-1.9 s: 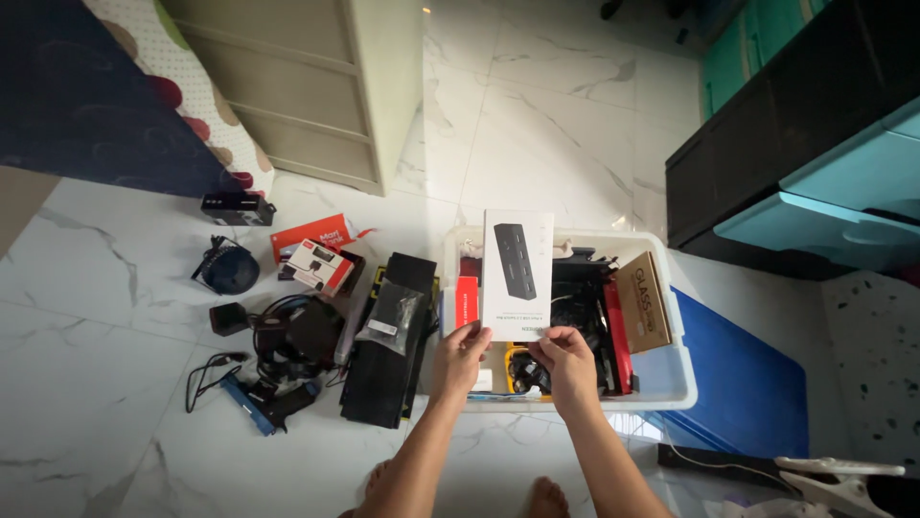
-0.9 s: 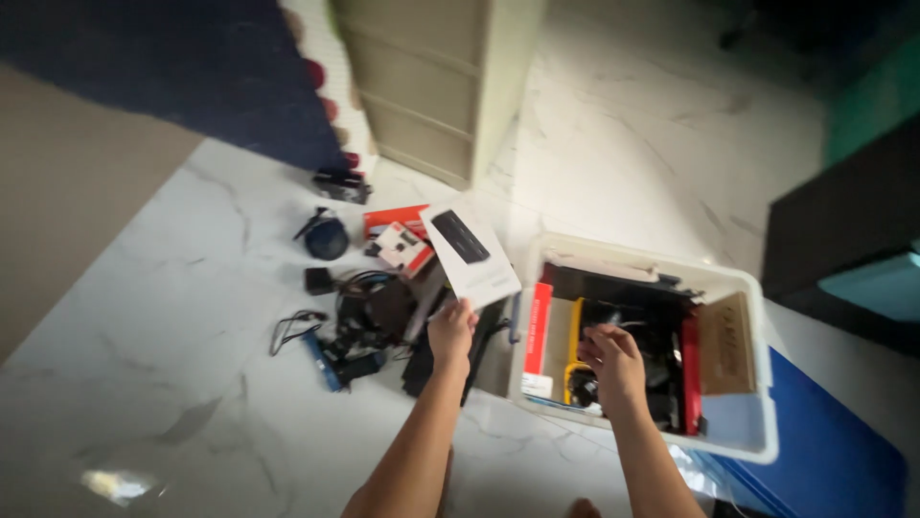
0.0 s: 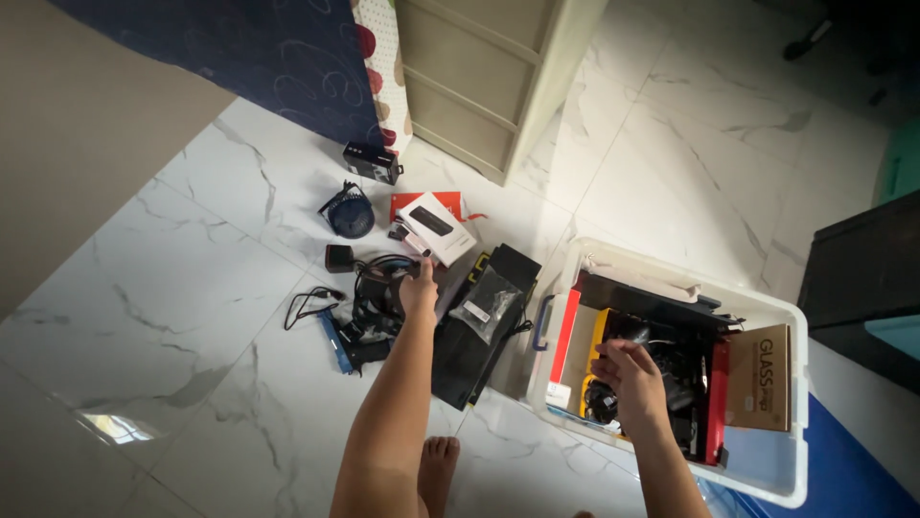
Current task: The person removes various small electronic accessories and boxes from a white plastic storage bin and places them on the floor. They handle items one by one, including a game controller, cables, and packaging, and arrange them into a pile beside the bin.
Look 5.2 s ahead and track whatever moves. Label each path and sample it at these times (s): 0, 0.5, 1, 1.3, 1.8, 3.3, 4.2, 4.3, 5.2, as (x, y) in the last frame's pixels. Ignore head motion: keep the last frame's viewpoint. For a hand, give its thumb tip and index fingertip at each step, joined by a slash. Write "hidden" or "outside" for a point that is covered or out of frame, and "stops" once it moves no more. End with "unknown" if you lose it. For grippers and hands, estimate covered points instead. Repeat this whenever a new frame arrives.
green and white screen protector package: hidden hidden hidden hidden hidden hidden (556, 314) (559, 315) (606, 334)
left hand: (427, 256)/(428, 273) (449, 273)/(452, 269) (497, 333)/(503, 334) (515, 330)/(523, 335) (526, 335)/(533, 336) (524, 337)/(532, 338) (526, 338)/(534, 340) (528, 337)/(536, 339) (571, 335)/(574, 344)
right hand: (616, 346)/(612, 346) (611, 348)/(608, 345) (615, 351)/(615, 350) (617, 355)/(617, 353) (619, 358)/(622, 357) (533, 379)/(544, 365) (551, 327)/(552, 333) (564, 327)/(564, 331) (646, 385)/(637, 385)

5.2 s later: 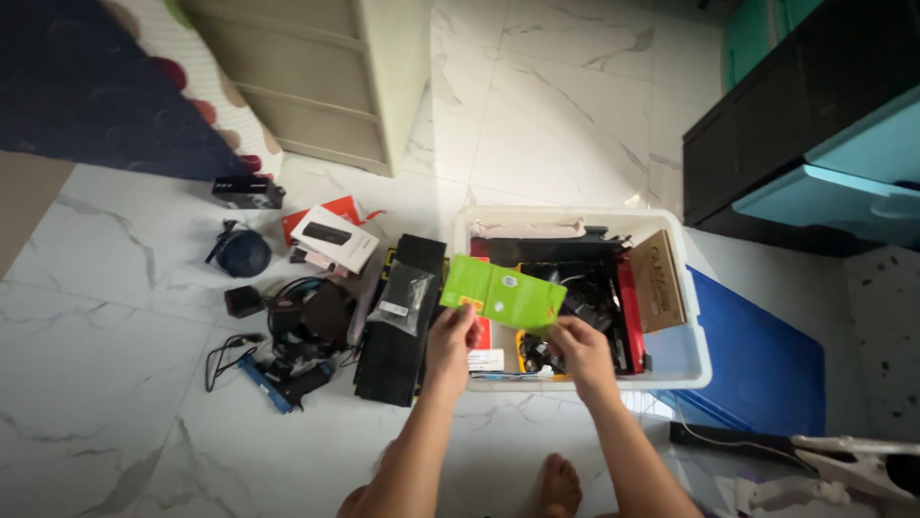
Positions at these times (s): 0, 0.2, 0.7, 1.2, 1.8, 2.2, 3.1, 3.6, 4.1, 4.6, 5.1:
green and white screen protector package: (503, 294) (502, 303) (496, 295) (491, 316) (500, 326) (504, 320) (495, 290) (488, 284) (477, 278) (367, 259) (332, 243)
left hand: (470, 306)/(476, 313) (481, 323)/(484, 308) (474, 313)/(470, 298) (474, 318)/(474, 320) (485, 322)/(485, 320) (488, 331)/(486, 329) (474, 323)/(475, 319) (467, 316)/(467, 309) (461, 312)/(461, 309) (364, 286)/(369, 287) (326, 270)/(315, 279)
right hand: (553, 328)/(547, 331) (560, 310)/(541, 315) (530, 325)/(528, 320) (521, 327)/(518, 327) (523, 325)/(519, 324) (526, 321)/(520, 321) (520, 320)/(516, 321) (520, 323)/(512, 319) (518, 318)/(512, 320) (513, 309)/(505, 312) (512, 310)/(503, 315)

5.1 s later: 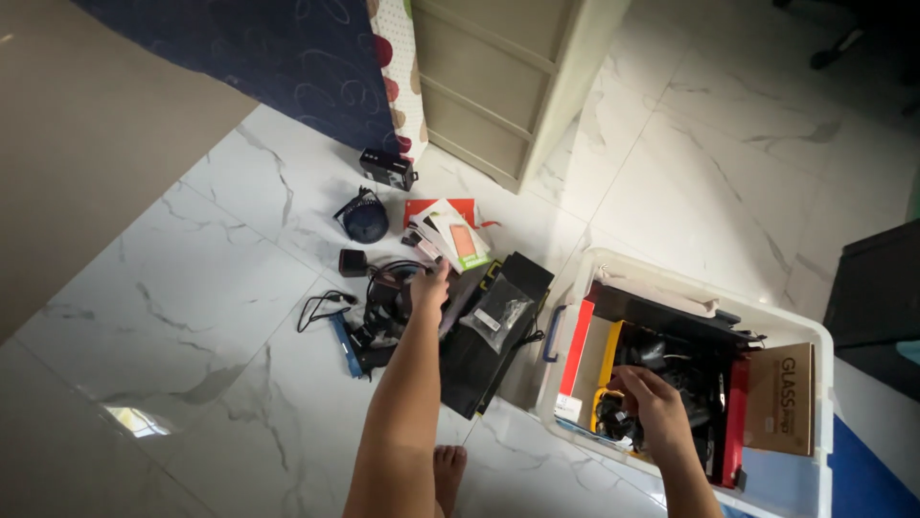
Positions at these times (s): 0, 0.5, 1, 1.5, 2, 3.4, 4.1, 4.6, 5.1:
clear phone case: hidden hidden hidden hidden hidden hidden hidden (578, 292) (598, 303)
left hand: (446, 260)/(430, 264) (454, 271)/(453, 265) (525, 359)/(527, 338) (569, 349)/(561, 321) (545, 332)/(548, 336) (552, 343)/(554, 332) stops
right hand: (628, 372)/(614, 372) (626, 375)/(615, 372) (629, 382)/(617, 377) (629, 383)/(619, 377) (618, 381)/(609, 375) (568, 397)/(563, 369) (561, 372)/(565, 358) (578, 289)/(582, 293) (611, 312)/(607, 312)

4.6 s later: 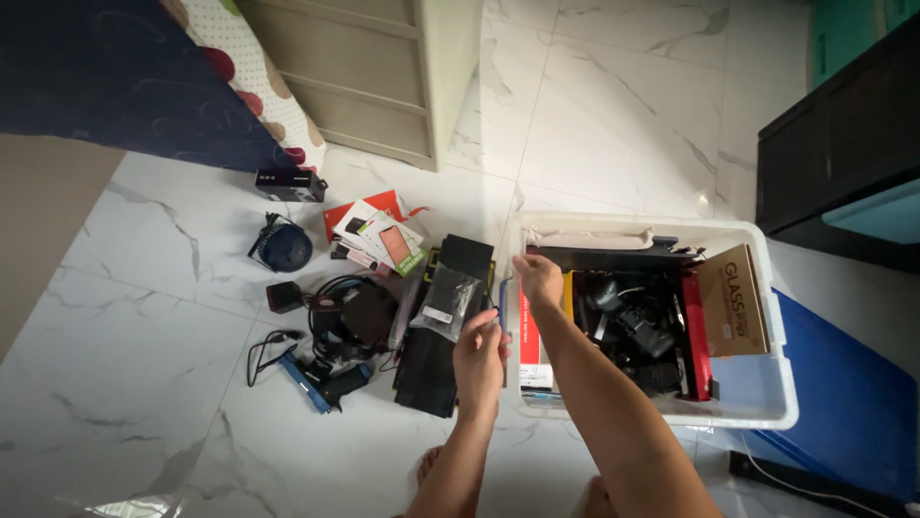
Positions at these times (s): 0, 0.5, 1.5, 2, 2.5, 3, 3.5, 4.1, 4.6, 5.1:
clear phone case: (516, 259) (538, 265) (582, 278) (604, 319) (607, 308) (600, 310) (572, 309) (439, 278) (367, 241) (382, 242)
left hand: (496, 325)/(498, 314) (498, 326)/(498, 313) (506, 316)/(503, 306) (558, 331)/(560, 315) (596, 366)/(595, 339) (570, 340)/(573, 339) (562, 336)/(558, 334) (446, 300)/(434, 288) (384, 257)/(370, 258) (395, 280)/(379, 278)
right hand: (515, 257)/(521, 258) (553, 270)/(550, 271) (623, 280)/(618, 277) (654, 328)/(641, 319) (617, 330)/(608, 310) (605, 329)/(600, 315) (585, 332)/(579, 321) (575, 324)/(566, 323) stops

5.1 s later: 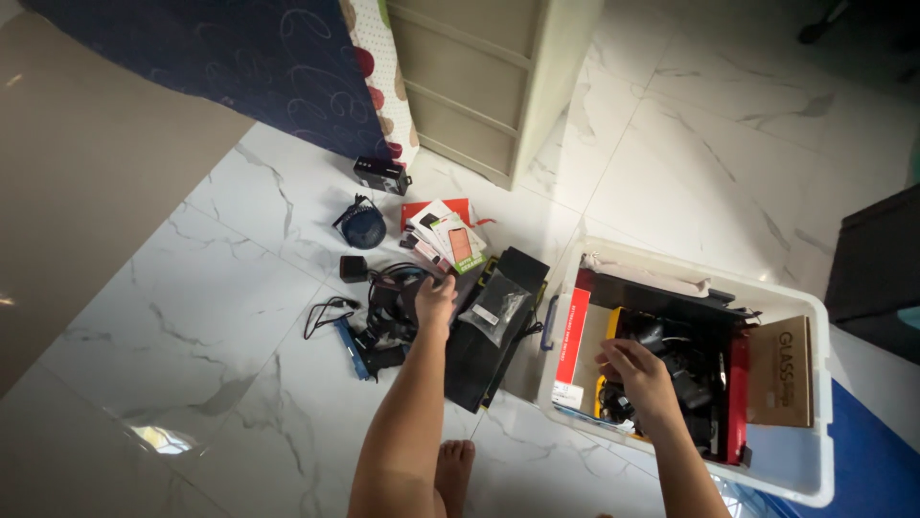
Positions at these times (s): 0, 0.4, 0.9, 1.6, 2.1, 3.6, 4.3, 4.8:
white instruction booklet: hidden hidden hidden hidden hidden (643, 336) (637, 319) (612, 310)
left hand: (452, 277)/(438, 274) (487, 300)/(493, 293) (536, 340)/(544, 341) (561, 343)/(566, 340) (548, 337)/(551, 335) (577, 340)/(577, 339) (598, 342)/(609, 344) (588, 340)/(588, 339)
right hand: (612, 349)/(603, 347) (617, 348)/(609, 345) (657, 360)/(654, 354) (651, 364)/(649, 361) (619, 407)/(613, 399) (710, 382)/(705, 382) (671, 363)/(667, 362) (642, 361)/(636, 347)

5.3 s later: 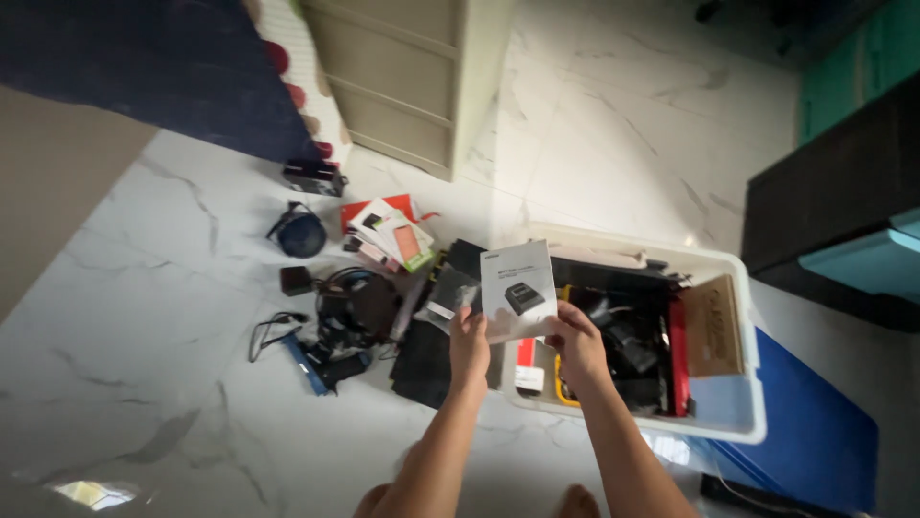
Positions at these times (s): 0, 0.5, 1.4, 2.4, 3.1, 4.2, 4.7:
white instruction booklet: (517, 291) (467, 207) stops
blue and white pouch: hidden (544, 322) (544, 322) (548, 312) (587, 318) (560, 345) (497, 310)
left hand: (483, 317)/(472, 308) (473, 315)/(459, 305) (497, 325)/(498, 321) (512, 332)/(509, 320) (529, 324)/(542, 331) (543, 336)/(538, 324) (493, 318)/(488, 309)
right hand: (553, 321)/(548, 305) (516, 222)/(514, 225) (575, 304)/(571, 298) (550, 383)/(536, 338) (620, 341)/(617, 327) (597, 344)/(601, 334) (577, 327)/(569, 322)

